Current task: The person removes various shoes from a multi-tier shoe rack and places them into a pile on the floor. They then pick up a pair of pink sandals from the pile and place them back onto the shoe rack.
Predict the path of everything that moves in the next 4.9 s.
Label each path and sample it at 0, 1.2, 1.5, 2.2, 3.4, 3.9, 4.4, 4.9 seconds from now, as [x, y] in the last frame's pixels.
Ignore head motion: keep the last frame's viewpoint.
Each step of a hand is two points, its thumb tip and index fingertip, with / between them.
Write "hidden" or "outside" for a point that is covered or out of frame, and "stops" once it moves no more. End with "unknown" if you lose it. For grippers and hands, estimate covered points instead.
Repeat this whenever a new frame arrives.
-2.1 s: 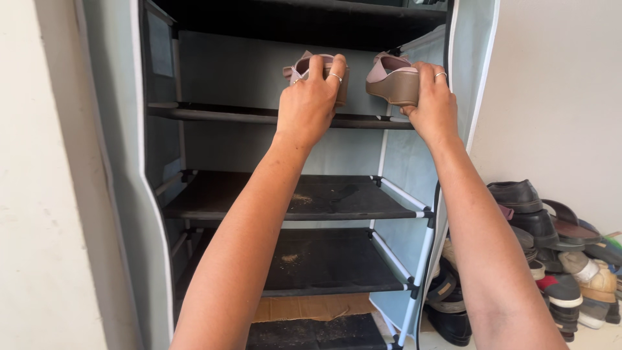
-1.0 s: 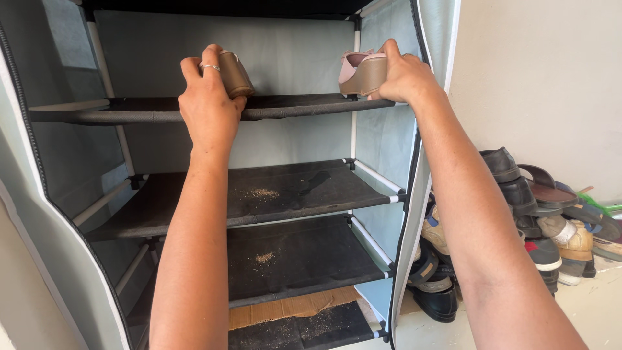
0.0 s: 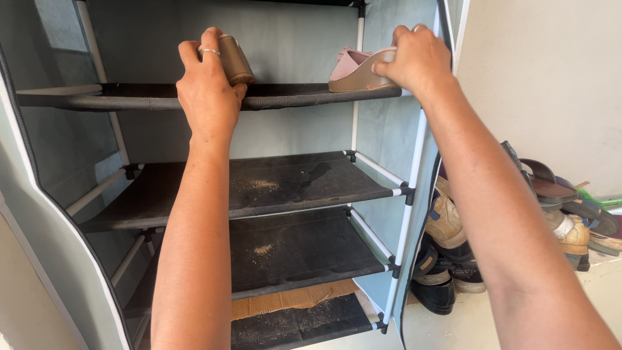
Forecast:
pink wedge sandal with brown sole: [229, 62] [259, 61] [312, 54] [357, 68] [349, 68] [350, 68] [360, 67] [363, 65]
pink wedge sandal with brown sole: [362, 72] [375, 76] [378, 76] [390, 75] [376, 64] [380, 73] [389, 72] [391, 72]
left hand: [239, 90]/[215, 32] [259, 88]/[248, 30] [305, 75]/[303, 20] [363, 90]/[352, 31] [371, 87]/[351, 35] [363, 84]/[337, 45] [377, 90]/[347, 48] [383, 80]/[348, 45]
right hand: [377, 70]/[400, 42] [418, 78]/[406, 53] [418, 78]/[404, 52] [404, 68]/[408, 58] [374, 85]/[388, 41] [385, 68]/[402, 59] [393, 64]/[398, 54] [396, 67]/[396, 57]

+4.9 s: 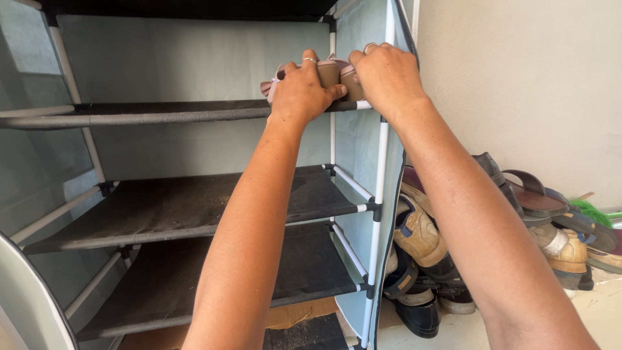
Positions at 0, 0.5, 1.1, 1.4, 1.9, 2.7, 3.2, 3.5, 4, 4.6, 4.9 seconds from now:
pink wedge sandal with brown sole: [317, 76] [314, 77] [318, 78] [325, 79] [338, 71] [350, 78] [350, 78] hidden hidden hidden hidden
pink wedge sandal with brown sole: [351, 82] [349, 78] [349, 78] hidden hidden [406, 74] [406, 74] hidden hidden hidden hidden
left hand: [346, 90]/[310, 55] [347, 94]/[298, 67] [339, 103]/[290, 57] [336, 111]/[288, 60] [338, 115]/[294, 68] [370, 173]/[345, 122] [426, 194]/[396, 157] [459, 198]/[435, 168] [484, 205]/[460, 186] [484, 226]/[461, 209] [503, 231]/[494, 208]
right hand: [361, 76]/[361, 66] [366, 74]/[361, 63] [366, 79]/[354, 63] [354, 76]/[349, 71] [363, 87]/[362, 75] [455, 128]/[454, 118] [550, 165]/[546, 156] [590, 171]/[587, 163] [589, 179]/[588, 173] [561, 213]/[558, 204] [584, 221]/[580, 212]

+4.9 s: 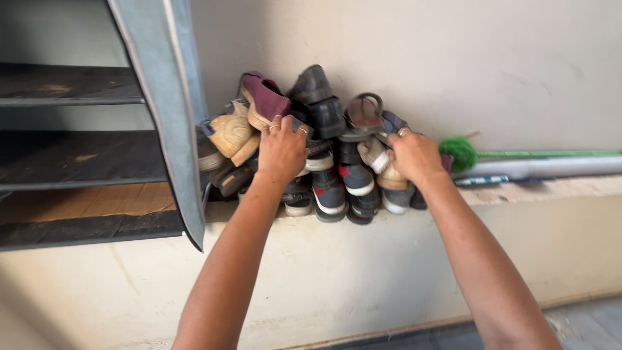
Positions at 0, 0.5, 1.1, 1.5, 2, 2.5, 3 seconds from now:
maroon slip-on shoe: [446, 163] [446, 163] [446, 163] [446, 163] [419, 168] [414, 167] [414, 166]
left hand: [306, 152]/[302, 131] [345, 177]/[347, 157] [387, 173]/[387, 163] [390, 185]/[410, 169] [389, 186]/[402, 162] [391, 185]/[396, 159] [391, 182]/[396, 158]
right hand: [391, 151]/[393, 144] [442, 175]/[447, 165] [436, 185]/[442, 163] [417, 197]/[420, 156] [404, 199]/[410, 155] [405, 199]/[396, 165] [408, 196]/[400, 171]

